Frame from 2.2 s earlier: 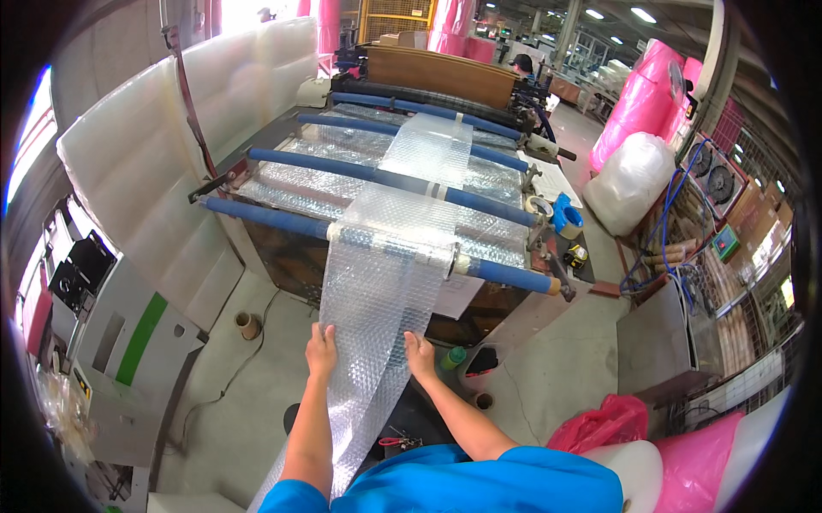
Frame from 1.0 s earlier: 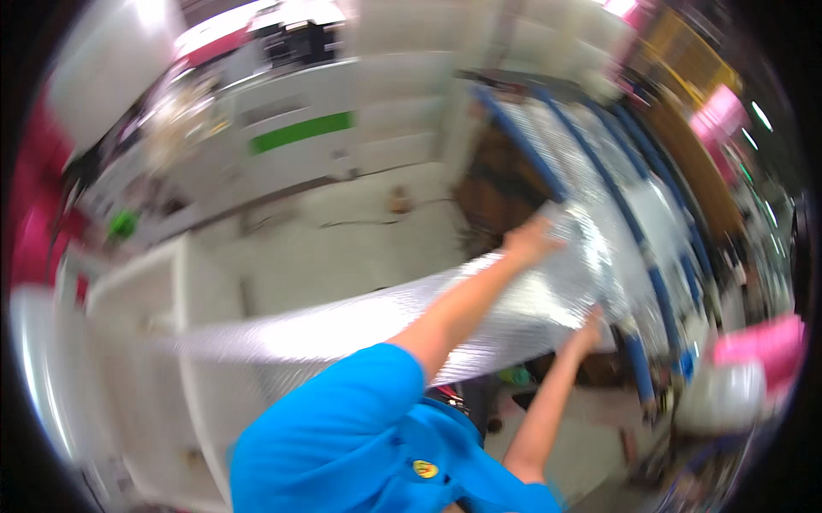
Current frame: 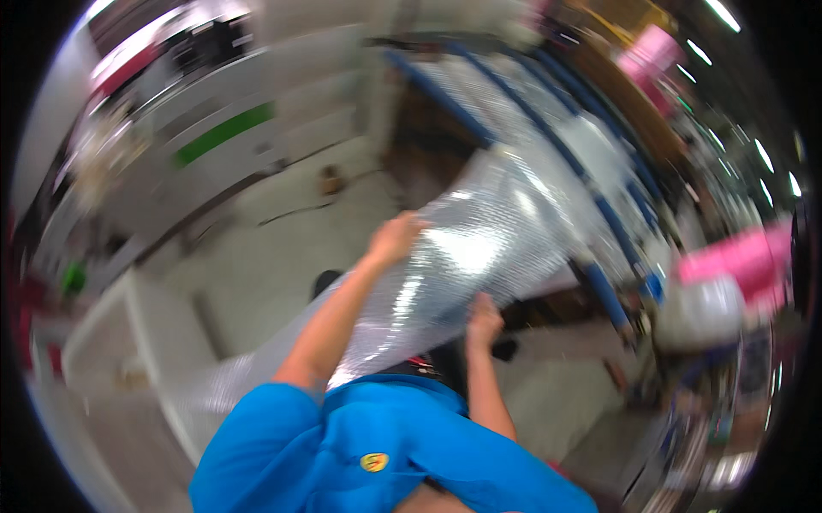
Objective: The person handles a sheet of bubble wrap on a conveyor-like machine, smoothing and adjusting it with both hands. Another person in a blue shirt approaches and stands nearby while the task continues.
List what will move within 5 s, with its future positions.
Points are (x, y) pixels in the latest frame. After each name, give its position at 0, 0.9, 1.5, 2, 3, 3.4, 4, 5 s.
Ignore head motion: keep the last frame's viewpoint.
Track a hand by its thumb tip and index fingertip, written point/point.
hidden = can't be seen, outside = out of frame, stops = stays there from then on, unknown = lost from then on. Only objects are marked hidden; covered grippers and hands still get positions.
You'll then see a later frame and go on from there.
long clear bubble wrap sheet: (462, 256) (462, 236) (476, 221) (490, 214) (467, 241) (461, 235) (460, 237) (497, 229)
left hand: (425, 227)/(419, 220) (392, 212)/(388, 218) (425, 201)/(418, 203) (471, 182)/(449, 165) (428, 230)/(410, 222) (425, 229)/(411, 221) (425, 232)/(407, 223) (467, 224)/(440, 206)
right hand: (483, 294)/(471, 300) (459, 290)/(448, 302) (483, 265)/(470, 278) (513, 248)/(500, 255) (468, 286)/(455, 293) (463, 283)/(452, 289) (468, 285)/(455, 292) (526, 253)/(513, 264)

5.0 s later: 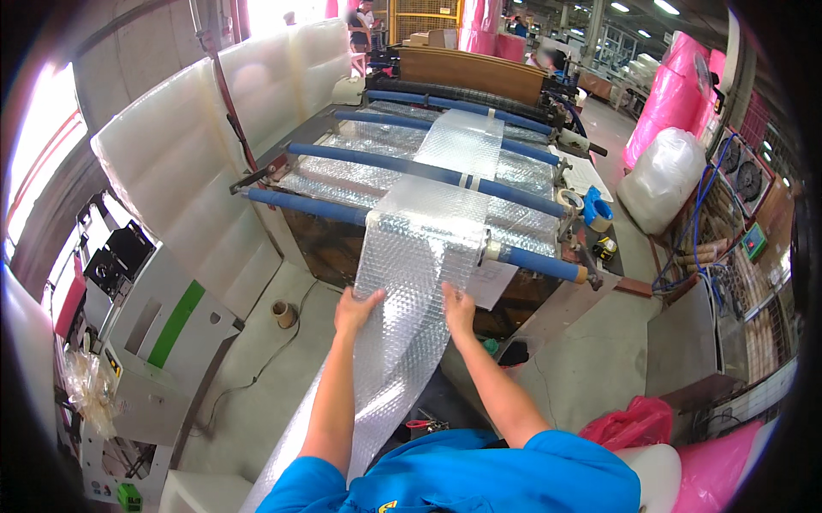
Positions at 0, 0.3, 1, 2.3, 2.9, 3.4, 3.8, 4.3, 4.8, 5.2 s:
long clear bubble wrap sheet: (411, 282) (403, 301) (409, 296) (407, 289) (406, 277) (396, 306) (407, 297) (392, 309) (402, 299) (406, 295)
left hand: (383, 295)/(358, 292) (356, 319)/(336, 316) (368, 311)/(357, 316) (366, 302)/(357, 299) (381, 284)/(359, 277) (355, 317)/(341, 314) (369, 316)/(354, 313) (370, 317)/(355, 316) (368, 314)/(352, 313) (371, 309)/(355, 316)
right hand: (445, 286)/(443, 300) (432, 339)/(429, 357) (435, 324)/(437, 335) (435, 318)/(436, 332) (440, 297)/(444, 310) (430, 356)/(432, 373) (440, 325)/(456, 317) (432, 287)/(450, 201) (421, 351)/(426, 359) (426, 345)/(429, 352)

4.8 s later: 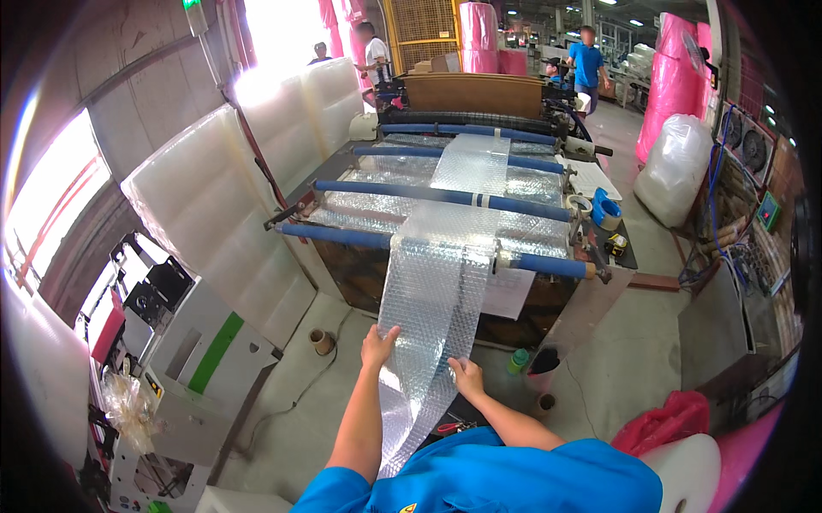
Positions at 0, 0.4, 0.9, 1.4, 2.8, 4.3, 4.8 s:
long clear bubble wrap sheet: (429, 314) (433, 311) (432, 288) (426, 318) (428, 313) (422, 322) (432, 313)
left hand: (399, 329)/(384, 330) (401, 325)/(388, 333) (404, 276)/(390, 286) (397, 348)/(377, 348) (396, 345)/(382, 345) (377, 344)/(360, 340) (395, 346)/(377, 341)
right hand: (450, 361)/(456, 369) (454, 355)/(458, 362) (466, 300)/(466, 312) (444, 360)/(446, 370) (450, 355)/(453, 367) (448, 361)/(446, 382) (453, 363)/(451, 381)

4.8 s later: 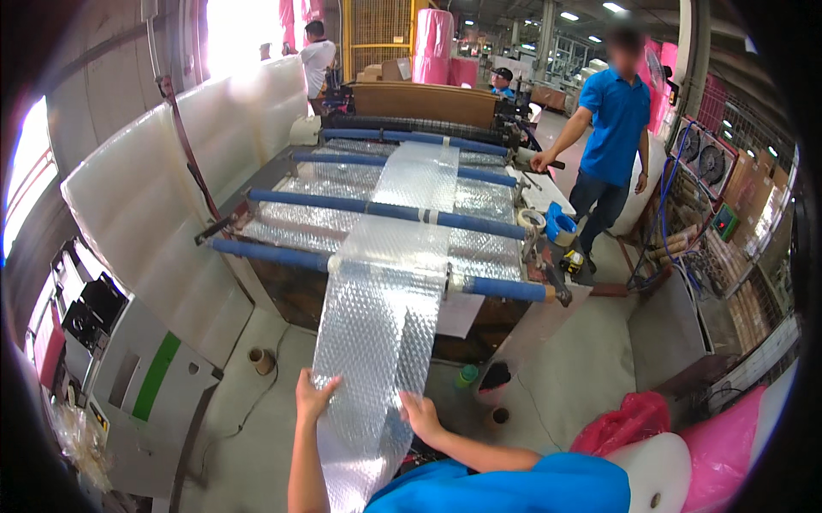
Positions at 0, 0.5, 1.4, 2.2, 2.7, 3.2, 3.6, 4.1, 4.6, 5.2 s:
long clear bubble wrap sheet: (376, 340) (375, 336) (385, 337) (380, 337) (378, 336) (379, 335) (381, 337) (381, 335) (386, 321) (373, 335)
left hand: (339, 376)/(318, 370) (313, 382)/(308, 390) (357, 365)/(334, 368) (354, 367)/(330, 366) (346, 370)/(328, 371) (350, 366)/(329, 367) (352, 365)/(334, 367) (353, 364)/(334, 364) (355, 325)/(337, 324) (342, 374)/(311, 367)
right hand: (403, 393)/(402, 411) (412, 403)/(405, 421) (414, 374)/(418, 382) (401, 372)/(406, 384) (403, 376)/(405, 385) (405, 372)/(406, 380) (407, 374)/(409, 379) (408, 375)/(411, 381) (416, 337)/(417, 345) (396, 384)/(399, 391)

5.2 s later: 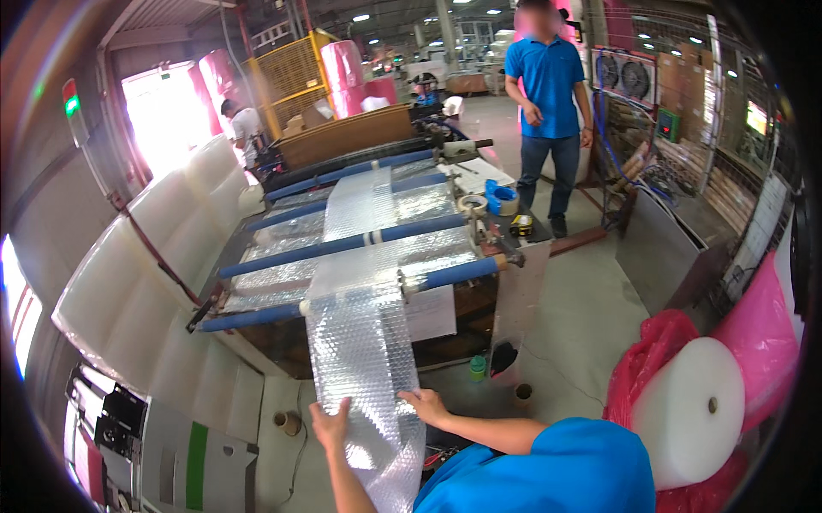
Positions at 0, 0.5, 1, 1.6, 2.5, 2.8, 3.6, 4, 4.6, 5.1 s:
left hand: (348, 402)/(320, 405) (316, 406)/(314, 411) (344, 394)/(336, 400) (346, 394)/(338, 399) (331, 350)/(319, 359) (346, 379)/(327, 385) (332, 384)/(336, 395) (351, 410)/(342, 414) (356, 405)/(352, 412) (352, 392)/(348, 400)
right hand: (400, 395)/(407, 400) (397, 404)/(403, 421) (405, 386)/(409, 389) (406, 386)/(412, 386) (396, 342)/(401, 353) (399, 373)/(406, 380) (404, 386)/(410, 393) (399, 385)/(403, 390) (403, 377)/(409, 385) (400, 367)/(407, 373)

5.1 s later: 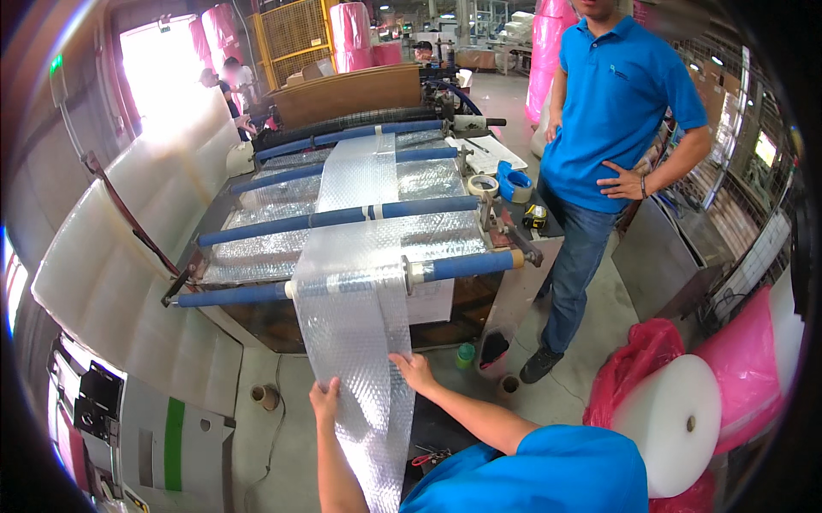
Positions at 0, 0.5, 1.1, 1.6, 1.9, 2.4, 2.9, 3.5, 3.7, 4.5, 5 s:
long clear bubble wrap sheet: (357, 340) (355, 327) (340, 354) (355, 349) (361, 340) (363, 337) (362, 332) (355, 324) (360, 342) stops
left hand: (338, 379)/(332, 387) (321, 323)/(307, 329) (278, 361)/(281, 375) (296, 376)/(303, 390) (315, 369)/(317, 379) (322, 363)/(322, 369) (317, 356)/(318, 360) (319, 320)/(304, 331) (335, 362)/(316, 368) (313, 372)/(320, 379) (325, 369)/(323, 384)
right hand: (392, 357)/(397, 363) (386, 322)/(391, 335) (388, 372)/(394, 389) (398, 382)/(404, 398) (401, 366)/(406, 375) (401, 359)/(405, 358) (400, 356)/(405, 360) (394, 327)/(402, 338) (398, 365)/(409, 376) (401, 373)/(405, 381) (396, 373)/(403, 379)

